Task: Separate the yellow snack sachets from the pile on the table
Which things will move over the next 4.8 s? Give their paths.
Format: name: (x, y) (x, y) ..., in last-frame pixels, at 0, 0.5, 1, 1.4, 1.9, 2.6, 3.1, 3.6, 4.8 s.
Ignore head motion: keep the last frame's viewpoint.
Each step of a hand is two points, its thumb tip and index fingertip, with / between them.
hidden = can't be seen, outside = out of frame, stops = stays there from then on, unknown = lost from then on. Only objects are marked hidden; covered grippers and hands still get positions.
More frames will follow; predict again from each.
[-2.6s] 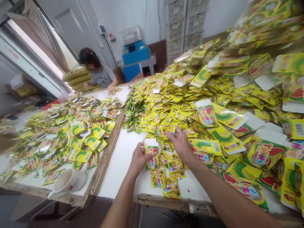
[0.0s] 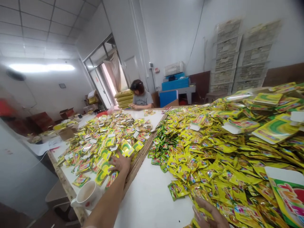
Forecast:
bunch of yellow cartons: (114, 158) (118, 145) (119, 148) stops
yellow snack sachet: hidden hidden hidden hidden (201, 207) (192, 209) (199, 207) (198, 212) (287, 224)
green snack sachet: hidden hidden hidden hidden hidden (155, 176) (153, 165) (154, 171) hidden
left hand: (131, 152)/(118, 150) (132, 143)/(121, 142) unknown

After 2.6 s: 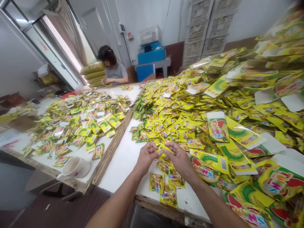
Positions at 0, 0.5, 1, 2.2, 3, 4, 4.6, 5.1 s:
yellow snack sachet: (163, 149) (167, 147) (166, 150) (210, 136) (184, 144) (172, 148) hidden hidden
yellow watermelon-print carton: (205, 172) (205, 172) (205, 172) (193, 163) (164, 156) (160, 162) (159, 165) (154, 152)
left hand: (163, 153)/(157, 150) (134, 137)/(137, 134) (136, 137)/(136, 133) (190, 155)/(180, 154) (169, 160)/(166, 151) (166, 156)/(164, 152) (167, 158)/(166, 153) (158, 158)/(158, 151)
right hand: (164, 149)/(164, 147) (169, 147)/(167, 144) (165, 147)/(166, 146) (209, 134)/(205, 132) (182, 145)/(181, 139) (174, 152)/(177, 150) (167, 161)/(167, 154) (176, 153)/(173, 137)

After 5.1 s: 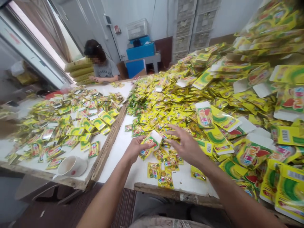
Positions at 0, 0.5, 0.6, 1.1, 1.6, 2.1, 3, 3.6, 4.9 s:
yellow watermelon-print carton: (203, 146) (186, 140) (170, 135) (124, 150) (127, 146) (128, 144) (137, 156) (138, 156) hidden
green snack sachet: hidden hidden hidden (146, 137) (148, 139) (149, 142) (147, 142) (147, 145) hidden
right hand: (170, 141)/(167, 126) (181, 145)/(182, 134) (162, 143)/(166, 133) (143, 133)/(138, 130) (151, 137)/(149, 134) (149, 147)/(148, 143) (147, 143)/(144, 140) (148, 147)/(145, 142) (160, 124)/(161, 121)

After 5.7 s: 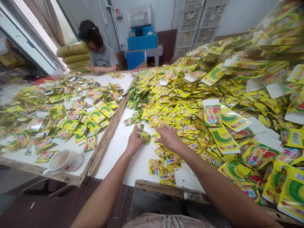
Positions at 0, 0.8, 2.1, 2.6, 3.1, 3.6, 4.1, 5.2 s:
yellow snack sachet: (157, 137) (155, 144) (199, 119) (163, 130) (159, 133) (160, 140) (157, 143) hidden
yellow watermelon-print carton: (212, 113) (212, 113) (194, 118) (152, 144) (149, 150) (149, 155) (147, 158) (153, 154)
left hand: (149, 138)/(144, 135) (146, 146)/(146, 144) (159, 135)/(157, 135) (150, 143)/(151, 139) (152, 146)/(152, 143) (151, 148)/(151, 143) (151, 150)/(150, 145) (158, 155)/(158, 148)
right hand: (156, 137)/(153, 130) (151, 144)/(153, 142) (191, 120)/(196, 118) (163, 131)/(164, 127) (155, 135)/(159, 131) (157, 141)/(160, 138) (158, 148)/(161, 141) (161, 149)/(163, 136)

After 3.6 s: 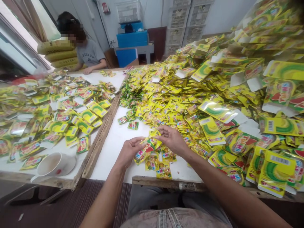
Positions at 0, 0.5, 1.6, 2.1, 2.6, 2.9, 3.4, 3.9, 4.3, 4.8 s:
yellow watermelon-print carton: (275, 174) (275, 174) (275, 174) (265, 161) (291, 165) (226, 145) (126, 146) (125, 142) (123, 142) (124, 151)
yellow snack sachet: hidden hidden hidden hidden hidden hidden hidden (148, 120) (138, 127) (134, 137)
left hand: (147, 144)/(147, 139) (146, 146)/(146, 141) (154, 150)/(153, 144) unknown
right hand: (152, 137)/(154, 133) (153, 143)/(155, 136) (156, 144)/(158, 131) (250, 160)/(290, 154) (261, 161)/outside (206, 149)/(245, 136) (152, 138)/(148, 128) (148, 119)/(150, 123) (138, 127)/(139, 126) (134, 136)/(134, 135)

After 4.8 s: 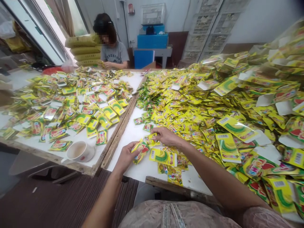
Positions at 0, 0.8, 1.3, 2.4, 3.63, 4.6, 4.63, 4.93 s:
yellow watermelon-print carton: (141, 151) (136, 147) (135, 148) (136, 148) hidden hidden hidden hidden
yellow watermelon-print carton: (163, 157) (163, 157) (163, 157) (163, 157) (161, 151) (137, 148) (136, 149) (135, 162)
left hand: (142, 149)/(142, 143) (137, 145)/(136, 138) (136, 145)/(134, 138) (138, 146)/(136, 136) (140, 132)/(138, 134) (138, 145)/(130, 137) (137, 146)/(131, 139) (132, 164)/(138, 145)
right hand: (151, 138)/(151, 138) (146, 129)/(146, 127) (150, 129)/(149, 126) (145, 138)/(144, 132) (166, 158)/(166, 146) (161, 136)/(159, 132) (161, 137)/(160, 132) (156, 142)/(153, 133)

